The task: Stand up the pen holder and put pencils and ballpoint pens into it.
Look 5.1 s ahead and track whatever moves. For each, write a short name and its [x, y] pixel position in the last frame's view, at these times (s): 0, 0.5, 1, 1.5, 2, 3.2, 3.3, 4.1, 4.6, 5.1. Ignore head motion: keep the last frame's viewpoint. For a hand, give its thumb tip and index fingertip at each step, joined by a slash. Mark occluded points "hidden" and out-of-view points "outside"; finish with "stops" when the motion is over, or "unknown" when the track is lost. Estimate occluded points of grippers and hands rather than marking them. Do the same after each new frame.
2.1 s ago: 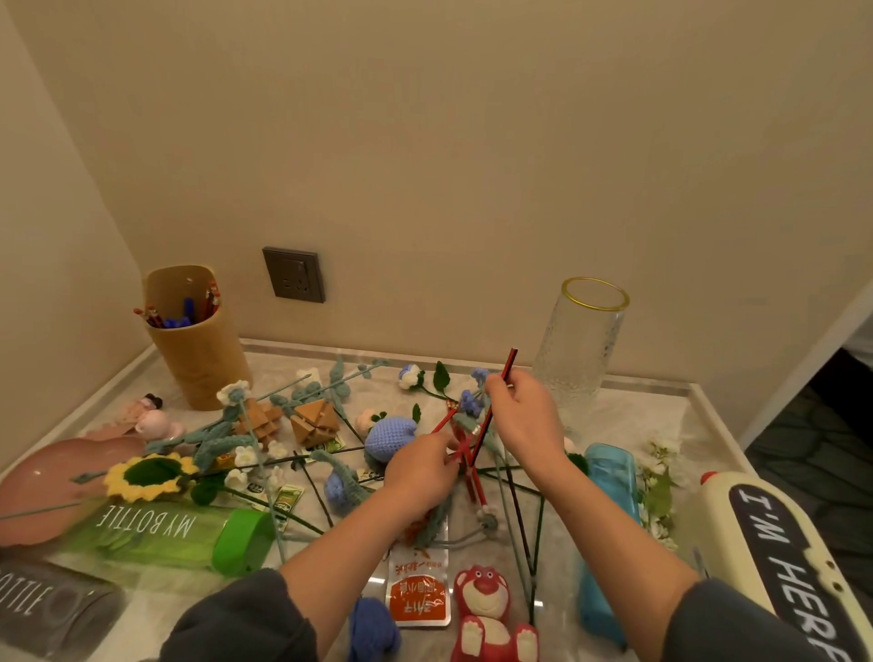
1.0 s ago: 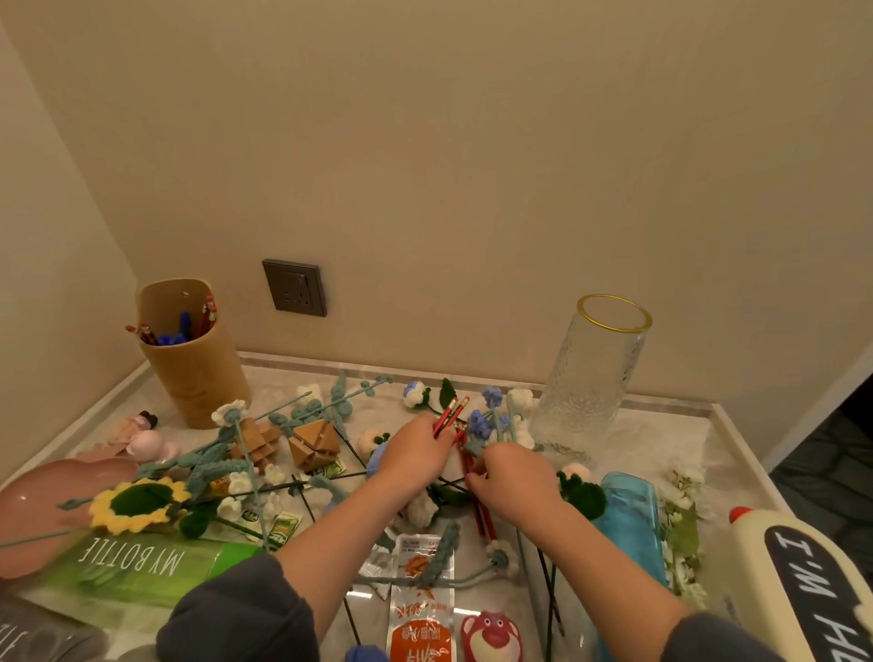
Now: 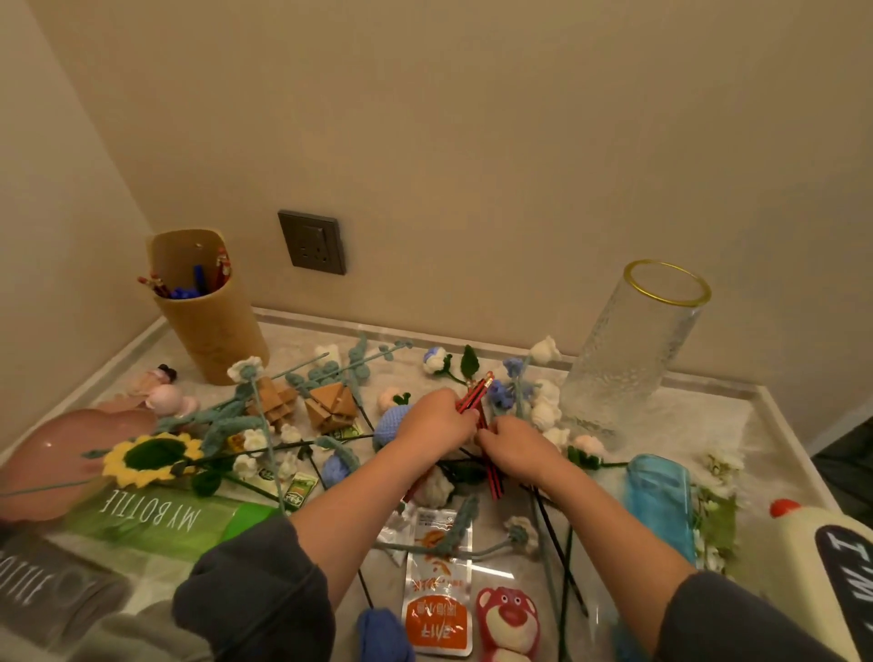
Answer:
bunch of red pencils: [477, 416] [434, 384] [296, 311] [160, 191] [199, 237] [148, 246] stops
tan pen holder: [209, 310] [209, 310] [209, 310] [209, 310] [209, 310] [209, 309] [209, 305] [171, 278] stops
left hand: [473, 407]/[463, 420] [429, 348]/[444, 371] [272, 273]/[298, 286] [117, 177]/[132, 165] [181, 242]/[183, 222] [192, 295]/[175, 298] [189, 294]/[177, 296] [137, 267]/[151, 286] [135, 262]/[140, 289] [153, 264]/[134, 280]
right hand: [478, 432]/[489, 452] [436, 378]/[431, 393] [271, 314]/[263, 324] [107, 192]/[82, 173] [171, 254]/[162, 246] [211, 339]/[250, 299] [206, 340]/[249, 299] [143, 312]/[189, 274] [182, 325]/[211, 298] [171, 317]/[201, 289]

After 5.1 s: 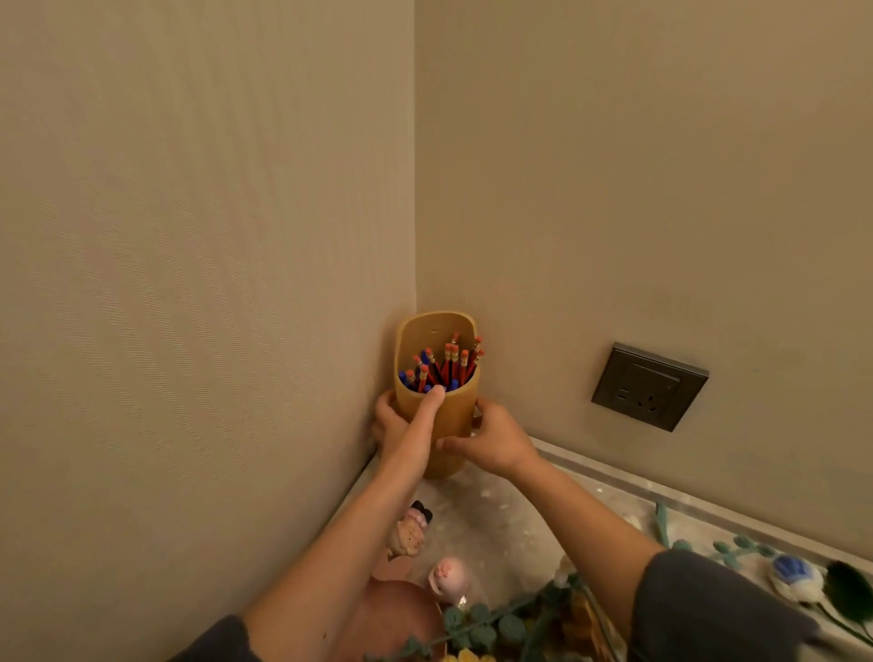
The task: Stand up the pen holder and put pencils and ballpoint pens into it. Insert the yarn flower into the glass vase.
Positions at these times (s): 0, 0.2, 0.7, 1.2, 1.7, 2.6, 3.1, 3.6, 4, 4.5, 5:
blue yarn forget-me-not sprig: outside outside outside outside outside outside outside outside [872, 536] [777, 523] [757, 524]
left hand: [442, 386]/[395, 387] [443, 385]/[396, 385] [489, 427]/[427, 408] [683, 652]/[707, 646] outside outside outside outside outside outside outside
right hand: [434, 443]/[456, 402] [433, 443]/[458, 401] [561, 444]/[570, 412] outside outside outside outside outside outside outside outside

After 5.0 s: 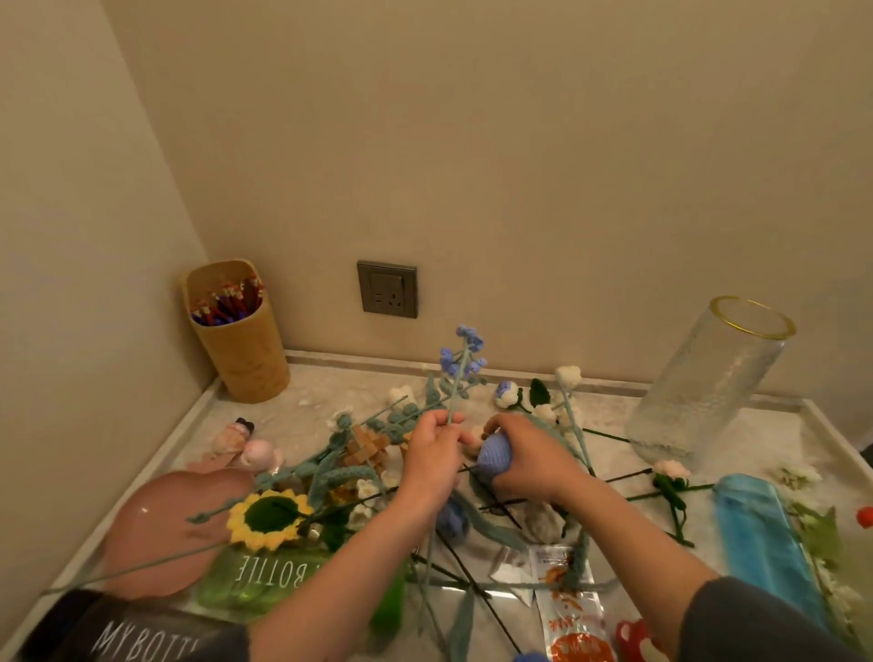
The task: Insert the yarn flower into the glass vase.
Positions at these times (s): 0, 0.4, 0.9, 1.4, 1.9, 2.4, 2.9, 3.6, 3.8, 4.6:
blue yarn forget-me-not sprig: [462, 359] [470, 295] [600, 212] [657, 193] [716, 120] [871, 7] [821, 31] [680, 223] [687, 241] [699, 239]
blue yarn tulip: [495, 455] [536, 327] [688, 205] [765, 187] [840, 95] outside outside [794, 231] [791, 230] [746, 256]
left hand: [453, 425]/[463, 417] [466, 359]/[476, 355] [574, 305]/[593, 301] [635, 292]/[656, 286] [712, 237]/[722, 228] [814, 154]/[842, 159] [796, 169]/[823, 159] [714, 294]/[731, 294] [712, 295]/[721, 310] [652, 311]/[661, 328]
right hand: [487, 482]/[486, 433] [505, 347]/[538, 301] [666, 202]/[681, 193] [752, 177]/[786, 169] [749, 244]/[741, 238] outside [844, 184]/[862, 185] [763, 307]/[760, 307] [759, 308]/[760, 316] [755, 347]/[759, 338]

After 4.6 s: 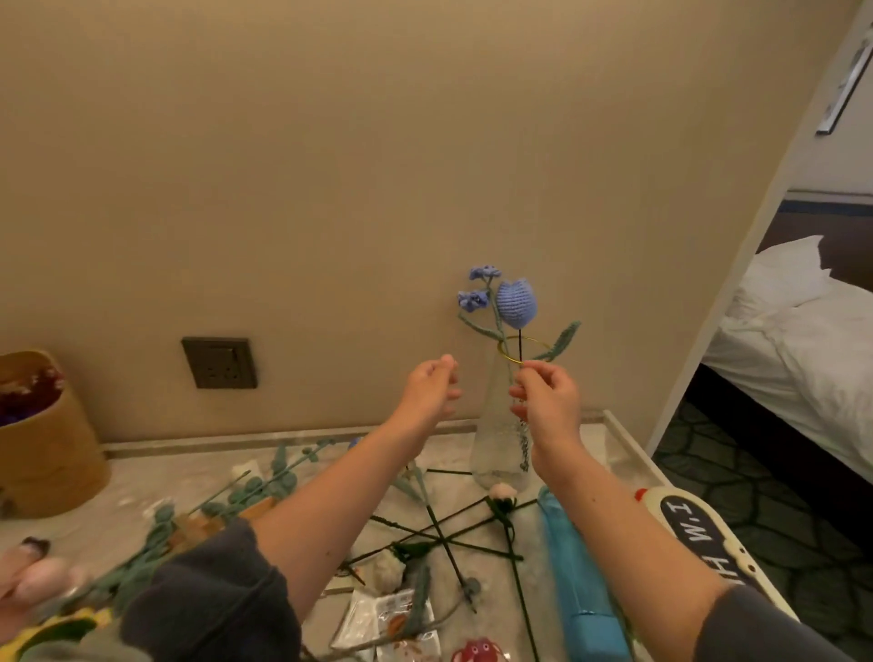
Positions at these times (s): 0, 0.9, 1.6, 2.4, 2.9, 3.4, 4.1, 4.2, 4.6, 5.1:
white yarn lily of the valley: [413, 478] [402, 444] [324, 427] [355, 305] [475, 122] [481, 233] [460, 320] [454, 323] stops
pink yarn rose: hidden [327, 500] [380, 396] [447, 268] [609, 102] [569, 227] [531, 314] stops
left hand: [446, 354]/[458, 367] [368, 501]/[374, 494] [327, 461]/[329, 455] [372, 364]/[380, 358] [488, 229]/[490, 222] [516, 307]/[515, 300] [520, 367]/[501, 342] [515, 373]/[500, 347] [452, 382]/[457, 373] [305, 441]/[310, 431]
right hand: [519, 373]/[520, 365] [424, 514]/[417, 513] [388, 514]/[387, 507] [448, 357]/[439, 357] [558, 221]/[550, 214] [550, 304]/[549, 302] [548, 344]/[550, 338] [554, 345]/[555, 338] [520, 351]/[512, 346] [340, 427]/[331, 426]

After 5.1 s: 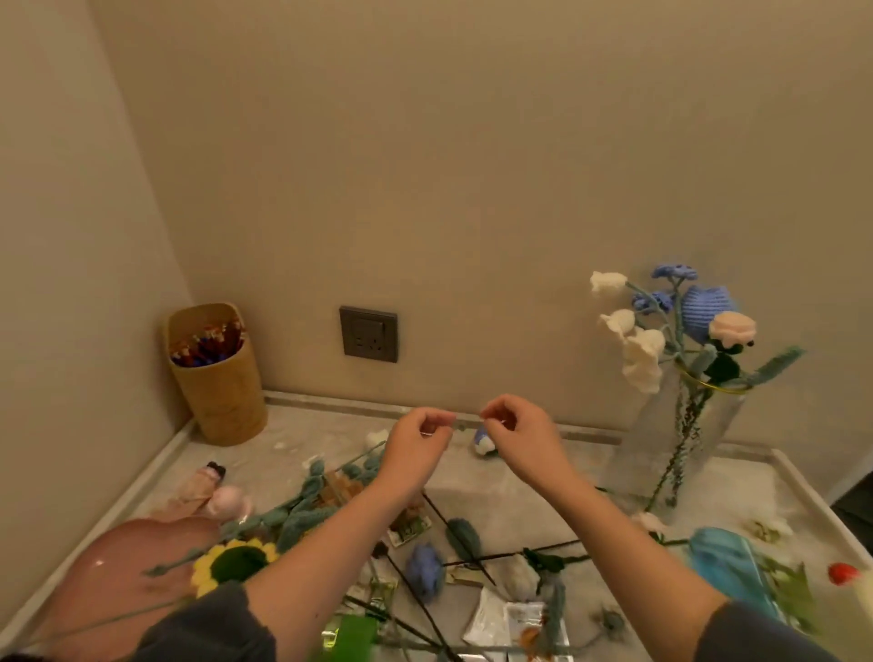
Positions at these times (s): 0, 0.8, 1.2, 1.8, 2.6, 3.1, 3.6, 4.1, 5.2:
green yarn eucalyptus sprig: [366, 464] [412, 426] [434, 418] [470, 411] [493, 315] [630, 236] [803, 157] [773, 206] [754, 280]
white yarn tulip: [378, 441] [401, 402] [429, 395] [453, 395] [493, 310] [722, 237] outside outside [783, 311]
left hand: [447, 427]/[454, 419] [414, 454]/[408, 438] [439, 431]/[440, 440] [471, 422]/[455, 391] [501, 361]/[492, 363] [631, 302]/[634, 302] [806, 236]/[826, 226] [772, 271]/[768, 263] [740, 333]/[736, 330]
right hand: [485, 421]/[479, 420] [447, 455]/[445, 460] [473, 442]/[462, 457] [505, 448]/[507, 456] [530, 396]/[516, 402] [725, 377]/[702, 370] outside [809, 289]/[802, 304] [785, 333]/[762, 362]

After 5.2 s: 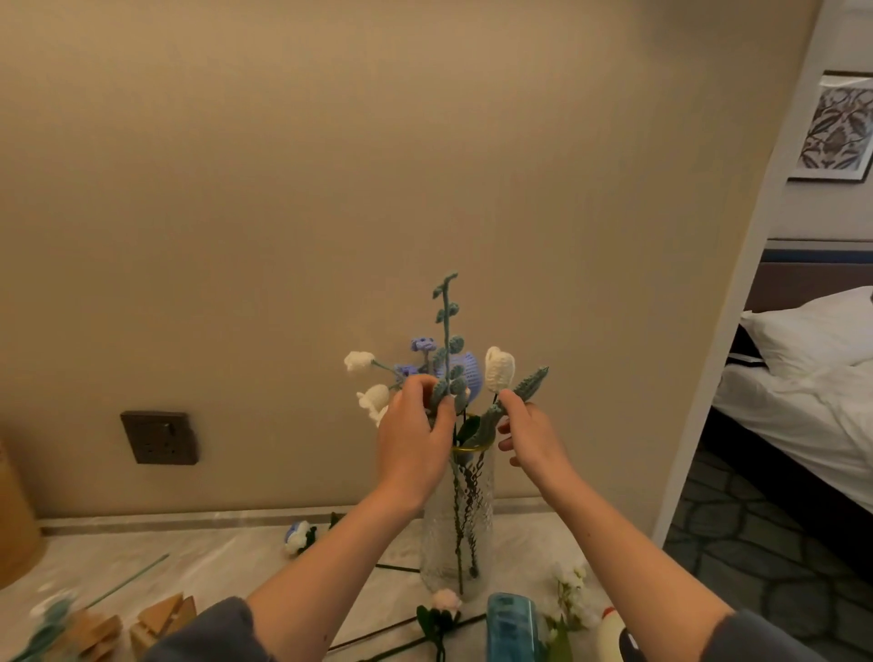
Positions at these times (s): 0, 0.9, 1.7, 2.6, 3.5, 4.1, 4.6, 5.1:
green yarn eucalyptus sprig: [449, 347] [421, 378] stops
blue and white yarn rose: [297, 536] [297, 536] [297, 536] [311, 498] [295, 532] [293, 502] [257, 406] [257, 434]
gold-rimmed glass vase: [458, 519] [458, 519] [458, 519] [458, 519] [458, 519] [457, 491] [427, 495] [406, 501]
left hand: [450, 394]/[446, 392] [378, 447]/[366, 424] [303, 573]/[304, 553] [317, 526]/[328, 517] [356, 554]/[338, 555] [344, 535]/[348, 521] [291, 453]/[310, 442] [303, 496]/[316, 481]
right hand: [503, 387]/[494, 416] [475, 455]/[463, 464] [337, 569]/[356, 539] [339, 528]/[336, 524] [431, 515]/[478, 501] [419, 488]/[488, 465] [389, 495]/[458, 464] [421, 519]/[449, 496]

